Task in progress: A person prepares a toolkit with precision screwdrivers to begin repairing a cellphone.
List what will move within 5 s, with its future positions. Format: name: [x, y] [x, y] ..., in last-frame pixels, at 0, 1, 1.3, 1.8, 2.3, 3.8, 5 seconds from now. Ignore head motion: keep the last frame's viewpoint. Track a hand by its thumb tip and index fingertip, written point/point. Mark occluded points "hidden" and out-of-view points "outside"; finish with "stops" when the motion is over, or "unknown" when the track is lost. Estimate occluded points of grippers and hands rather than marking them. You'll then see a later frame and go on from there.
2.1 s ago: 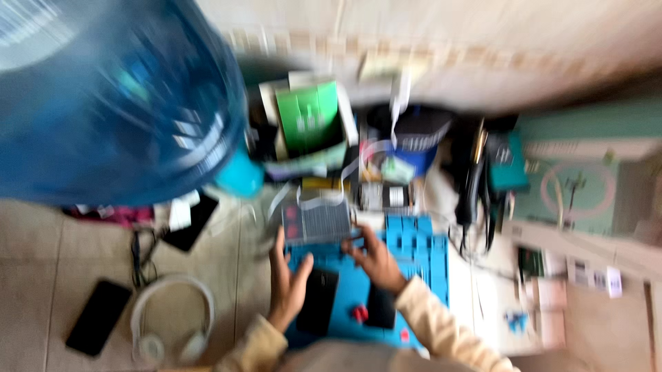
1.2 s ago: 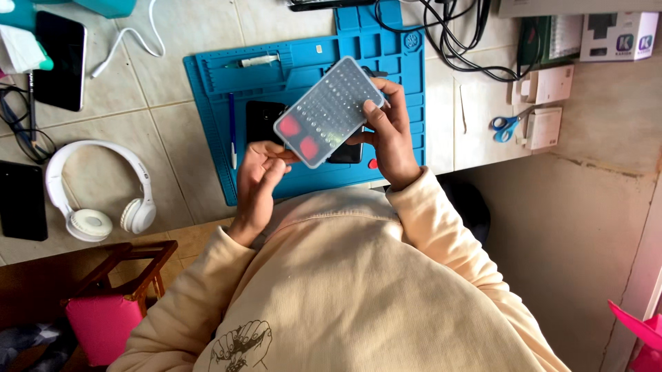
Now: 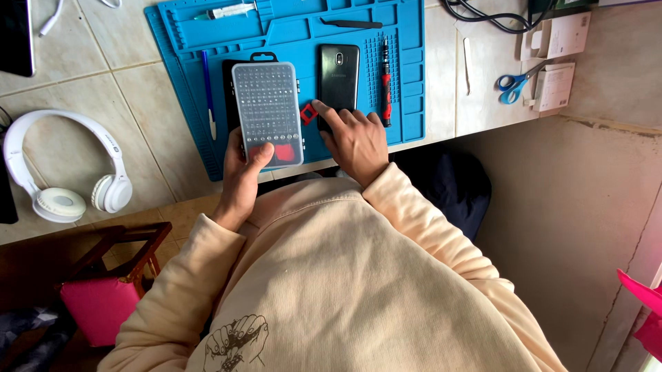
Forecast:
screwdriver kit case with clear lids: [268, 114] [286, 111] [308, 100] [309, 102] stops
small red square magnetizer: [308, 114] [325, 131] [344, 126] [357, 128] [344, 135] [350, 108] [352, 105]
left hand: [272, 144]/[262, 125] [287, 147]/[274, 120] [306, 137]/[292, 110] [306, 139]/[290, 111] [291, 152]/[280, 124] [299, 143]/[282, 104] [301, 143]/[282, 104]
right hand: [323, 132]/[316, 101] [321, 137]/[334, 125] [339, 135]/[342, 120] [361, 123]/[355, 113] [346, 130]/[344, 116] [325, 111]/[336, 108] [328, 116]/[339, 110]

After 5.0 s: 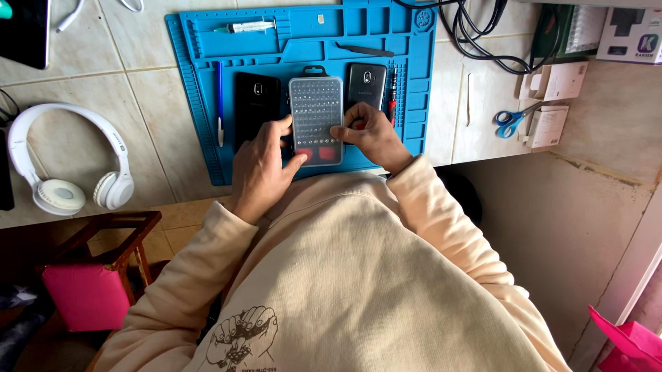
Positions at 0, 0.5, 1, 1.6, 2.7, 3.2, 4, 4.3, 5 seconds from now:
small red square magnetizer: [358, 124] [360, 139] [351, 138] [363, 140] [330, 153] stops
left hand: [305, 157]/[291, 118] [303, 149]/[287, 107] [273, 152]/[248, 107] [258, 153]/[249, 116] [263, 158]/[253, 121] [266, 157]/[257, 122] [267, 155]/[257, 118] stops
right hand: [333, 131]/[344, 126] [330, 142]/[323, 126] [353, 156]/[342, 127] [364, 143]/[363, 128] [336, 159]/[337, 148] [330, 167]/[338, 149] [333, 167]/[333, 150] [336, 165]/[334, 149] [368, 156]/[368, 151]

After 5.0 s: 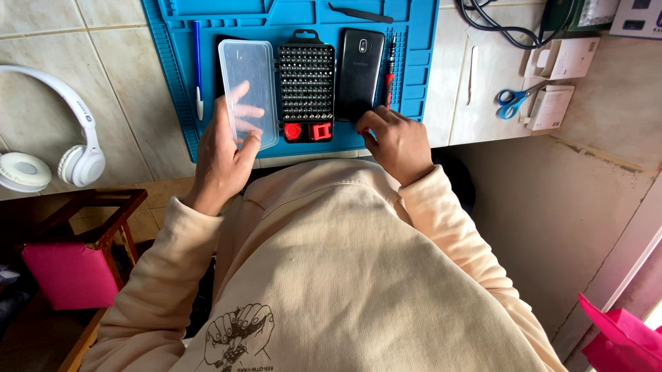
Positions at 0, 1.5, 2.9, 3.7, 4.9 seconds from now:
screwdriver kit case with clear lids: [301, 92] [305, 91] [308, 94] [310, 92] [316, 91]
red and black precision screwdriver: [389, 79] [389, 79] [394, 82] [392, 83] [357, 92]
small metal screwdriver bit: [393, 36] [393, 36] [397, 38] [402, 42] [358, 46]
left hand: [256, 135]/[245, 86] [261, 130]/[255, 88] [267, 121]/[247, 64] [274, 115]/[253, 55] [283, 100]/[296, 92]
right hand: [363, 135]/[363, 130] [359, 135]/[355, 136] [387, 112]/[400, 103] [378, 113]/[398, 101] [349, 120]/[358, 109]

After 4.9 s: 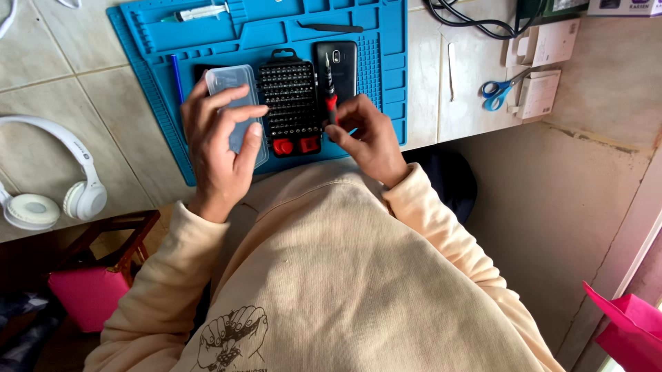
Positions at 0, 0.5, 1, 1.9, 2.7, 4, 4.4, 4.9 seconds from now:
screwdriver kit case with clear lids: [286, 109] [281, 105] [279, 112] [276, 113] stops
red and black precision screwdriver: [331, 102] [277, 125] [271, 124] [264, 125] [250, 131] stops
small metal screwdriver bit: [327, 58] [266, 110] [275, 98] [260, 118] hidden hidden hidden hidden
left hand: [254, 121]/[265, 112] [284, 128]/[273, 126] [273, 134]/[273, 117] [270, 132]/[265, 114] [252, 135]/[259, 121] [258, 138]/[262, 124] [253, 141]/[260, 125] [253, 144]/[259, 133]
right hand: [327, 130]/[335, 118] [283, 140]/[287, 131] [284, 120]/[285, 102] [257, 126]/[265, 118] [297, 119]/[299, 117] [290, 111]/[291, 111] [300, 123]/[295, 116] [300, 129]/[299, 105]

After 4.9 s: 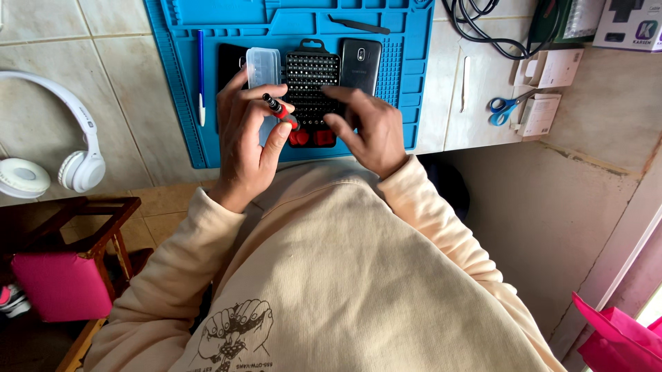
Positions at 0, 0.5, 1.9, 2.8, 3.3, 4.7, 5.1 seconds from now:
red and black precision screwdriver: [282, 114] [312, 124] [363, 101] [349, 105] [352, 101] [349, 104] [347, 109]
left hand: [285, 123]/[288, 114] [326, 132]/[310, 125] [293, 117]/[301, 118] [284, 112]/[287, 111] [287, 109]/[288, 110] [287, 115]/[290, 101] [324, 137]/[288, 85]
right hand: [327, 116]/[327, 93] [316, 133]/[315, 118] [333, 107]/[347, 101] [324, 110]/[336, 108] [323, 111]/[335, 104] [323, 109]/[334, 112] [325, 110]/[327, 117]

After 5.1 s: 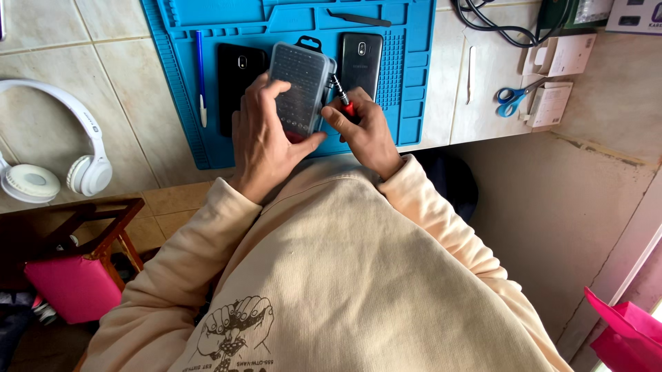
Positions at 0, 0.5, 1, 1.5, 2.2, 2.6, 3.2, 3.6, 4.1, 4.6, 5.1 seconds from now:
screwdriver kit case with clear lids: [299, 91] [309, 96] [312, 97] [305, 99] [308, 99] [308, 99] [305, 99] [296, 103] [300, 97] stops
red and black precision screwdriver: [348, 106] [361, 99] [368, 93] [355, 93] [354, 97] [353, 98] [349, 96] [316, 129] [310, 115] [311, 129] [311, 137]
left hand: [325, 135]/[287, 83] [281, 112]/[288, 84] [279, 112]/[285, 78] [287, 120]/[276, 82] [294, 121]/[291, 86] [294, 120]/[282, 72] [291, 121]/[282, 82] [267, 126]/[257, 88] [226, 117]/[211, 86] [308, 134]/[309, 122] [325, 142]/[319, 147]
right hand: [325, 108]/[328, 115] [333, 102]/[339, 84] [333, 103]/[344, 84] [319, 105]/[334, 87] [326, 107]/[339, 105] [324, 108]/[340, 106] [321, 109]/[338, 106] [287, 144]/[275, 108] [312, 118]/[303, 126] [298, 140]/[296, 119] [300, 127]/[298, 108]

